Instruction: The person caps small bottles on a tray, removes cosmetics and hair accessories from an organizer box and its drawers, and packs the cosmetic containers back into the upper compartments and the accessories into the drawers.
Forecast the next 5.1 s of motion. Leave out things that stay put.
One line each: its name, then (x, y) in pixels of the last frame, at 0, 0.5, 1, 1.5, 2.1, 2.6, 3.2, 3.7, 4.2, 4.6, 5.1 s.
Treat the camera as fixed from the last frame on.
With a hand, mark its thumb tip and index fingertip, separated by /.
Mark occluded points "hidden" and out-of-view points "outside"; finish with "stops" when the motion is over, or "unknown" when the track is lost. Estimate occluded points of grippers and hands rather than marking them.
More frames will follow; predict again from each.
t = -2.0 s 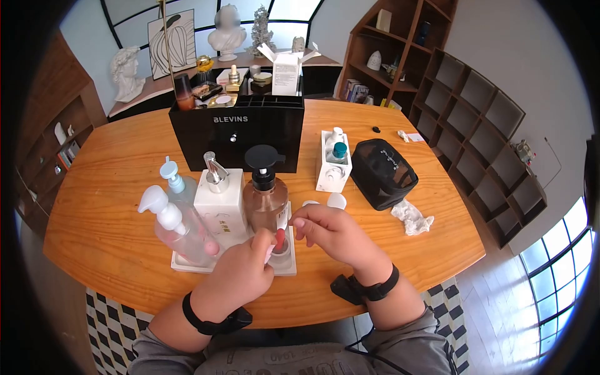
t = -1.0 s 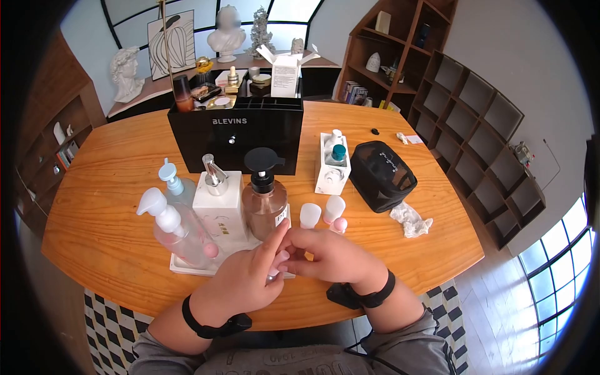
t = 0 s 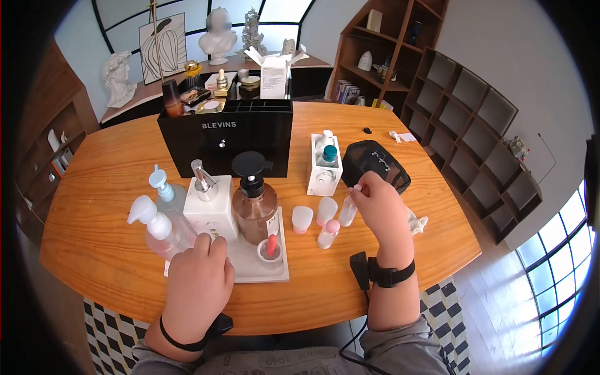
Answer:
small clear bottle with round pink cap: hidden hidden (255, 268) (272, 257) (271, 268) (266, 264) (269, 261) (267, 259) (258, 256) stops
left hand: (225, 264)/(219, 250) (217, 265)/(217, 246) (233, 269)/(238, 252) (269, 275)/(256, 232) (287, 285)/(268, 246) (284, 282)/(257, 254) (283, 278)/(256, 252) (282, 275)/(256, 250) (267, 268)/(248, 250) (259, 270)/(245, 252) (258, 272)/(244, 253)
right hand: (355, 190)/(363, 188) (348, 196)/(356, 196) (299, 252)/(297, 235) (275, 276)/(269, 241) (278, 265)/(284, 250) (282, 265)/(280, 249) (282, 260)/(276, 237) (283, 260)/(274, 240) (290, 239)/(290, 218) stops

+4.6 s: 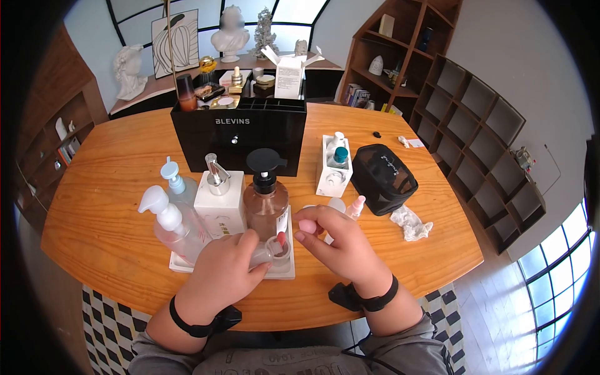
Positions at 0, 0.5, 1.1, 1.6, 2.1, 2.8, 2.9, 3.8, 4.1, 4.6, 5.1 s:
small clear bottle with round pink cap: (265, 251) (265, 252) (266, 249) (274, 254) (277, 262) (274, 267) (275, 264) (275, 263) (275, 260) (276, 260) (247, 243)
left hand: (267, 265)/(254, 247) (266, 267)/(253, 248) (265, 264)/(253, 247) (278, 268)/(262, 248) (286, 275)/(276, 249) (288, 282)/(280, 262) (288, 277)/(279, 259) (291, 276)/(276, 251) (290, 273)/(273, 252) (288, 273)/(278, 245) (254, 249)/(250, 224)
right hand: (299, 237)/(298, 216) (298, 239)/(298, 218) (296, 239)/(298, 219) (290, 258)/(285, 238) (290, 258)/(300, 248) (291, 265)/(294, 247) (290, 258)/(290, 239) (293, 258)/(285, 234) (293, 258)/(284, 234) (293, 252)/(283, 230) (336, 201)/(338, 189)

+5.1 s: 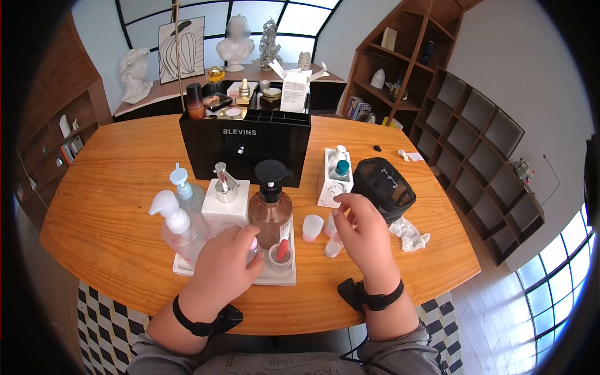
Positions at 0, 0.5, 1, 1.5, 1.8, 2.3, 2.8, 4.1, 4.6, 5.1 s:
small clear bottle with round pink cap: (334, 247) (332, 247) (331, 247) (327, 238) (284, 269) (266, 251) hidden hidden hidden hidden
frosted squeeze tube with pink cap: (312, 228) (312, 228) (312, 228) (312, 228) (312, 228) (312, 228) (310, 227) (253, 257) (251, 259) (248, 261)
left hand: (258, 255)/(256, 231) (251, 257)/(250, 242) (240, 256)/(251, 246) (253, 252)/(256, 244) (285, 277)/(284, 247) (269, 259)/(271, 237) (257, 259)/(261, 239) (239, 250)/(240, 242) (238, 245)/(241, 242) (244, 247)/(246, 240)
right hand: (338, 211)/(340, 200) (321, 236)/(322, 234) (335, 230)/(343, 228) (331, 232)/(338, 227) (296, 275)/(289, 257) (321, 222)/(322, 208) (315, 235)/(311, 215) (289, 263)/(274, 247) (273, 270)/(250, 260) (341, 210)/(343, 191)

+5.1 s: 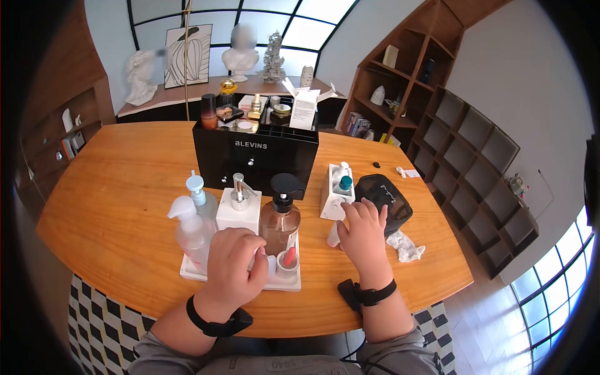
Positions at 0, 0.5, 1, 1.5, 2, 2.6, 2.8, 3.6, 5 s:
frosted squeeze tube with pink cap: (335, 235) (336, 234) (336, 234) (335, 234) (336, 235) (335, 235) (335, 235) (335, 235) (336, 217)
left hand: (259, 252)/(263, 245) (264, 269)/(272, 257) (265, 269)/(275, 254) (269, 261)/(278, 251) (263, 251)/(274, 245) (270, 254)/(273, 247) (268, 256)/(272, 248) stops
right hand: (344, 222)/(347, 204) (341, 230)/(344, 214) (343, 230)/(344, 224) (342, 231)/(343, 223) (341, 231)/(343, 225) (341, 231)/(343, 226) (341, 232)/(343, 227) (340, 233)/(343, 227) (348, 223)/(350, 206)

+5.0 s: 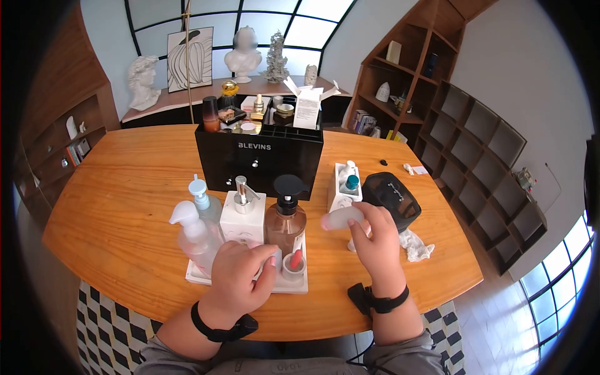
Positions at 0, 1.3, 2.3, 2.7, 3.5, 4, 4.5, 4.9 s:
small clear spray bottle with pink nozzle: (352, 245) (352, 245) (351, 243) (351, 231) (280, 277) (280, 275) stops
frosted squeeze tube with pink cap: (342, 218) (264, 266) hidden hidden hidden hidden hidden hidden
left hand: (269, 261)/(275, 250) (271, 272)/(271, 255) (264, 274)/(266, 261) (261, 271)/(263, 263) (258, 265)/(266, 255) (260, 266)/(268, 256) (259, 265)/(268, 258) (251, 271)/(263, 266)
right hand: (355, 223)/(356, 207) (363, 223)/(367, 214) (361, 230)/(361, 229) (367, 217)/(368, 217) (299, 282)/(290, 275) (304, 281)/(283, 269) (311, 277)/(288, 264) (331, 224)/(326, 223)

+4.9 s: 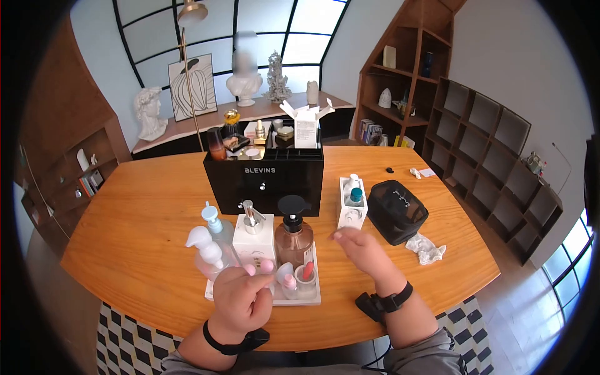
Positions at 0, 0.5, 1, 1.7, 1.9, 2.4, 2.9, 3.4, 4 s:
small clear spray bottle with pink nozzle: (289, 285) (289, 285) (289, 285) (254, 285) (215, 271) hidden hidden hidden hidden
small clear bottle with round pink cap: (248, 275) (248, 275) (248, 275) (216, 273) (180, 266) hidden hidden hidden hidden
small clear bottle with round pink cap: (266, 269) (266, 269) (266, 269) (232, 267) (193, 259) hidden hidden hidden hidden
frosted squeeze tube with pink cap: (284, 273) (284, 273) (284, 273) (251, 273) (208, 261) hidden hidden hidden hidden
frosted squeeze tube with pink cap: hidden (264, 287) (264, 287) (231, 285) (195, 276) hidden hidden hidden hidden
white rectangular tray with bottles: (262, 285) (262, 285) (263, 284) (236, 282) (200, 272) (141, 252) (131, 249) stops
left hand: (261, 285)/(270, 279) (151, 264)/(143, 254) (232, 270)/(235, 265) (193, 257)/(192, 249) (160, 260)/(157, 251) (126, 272)/(128, 273) (120, 271)/(123, 271) (138, 264)/(140, 267) (203, 213)/(204, 211)
right hand: (337, 237)/(333, 236) (319, 271)/(315, 263) (320, 270)/(315, 262) (321, 272)/(317, 262) (320, 271)/(315, 262) (321, 271)/(316, 261) (322, 271)/(318, 262) (319, 269)/(315, 261) (313, 212)/(317, 211)

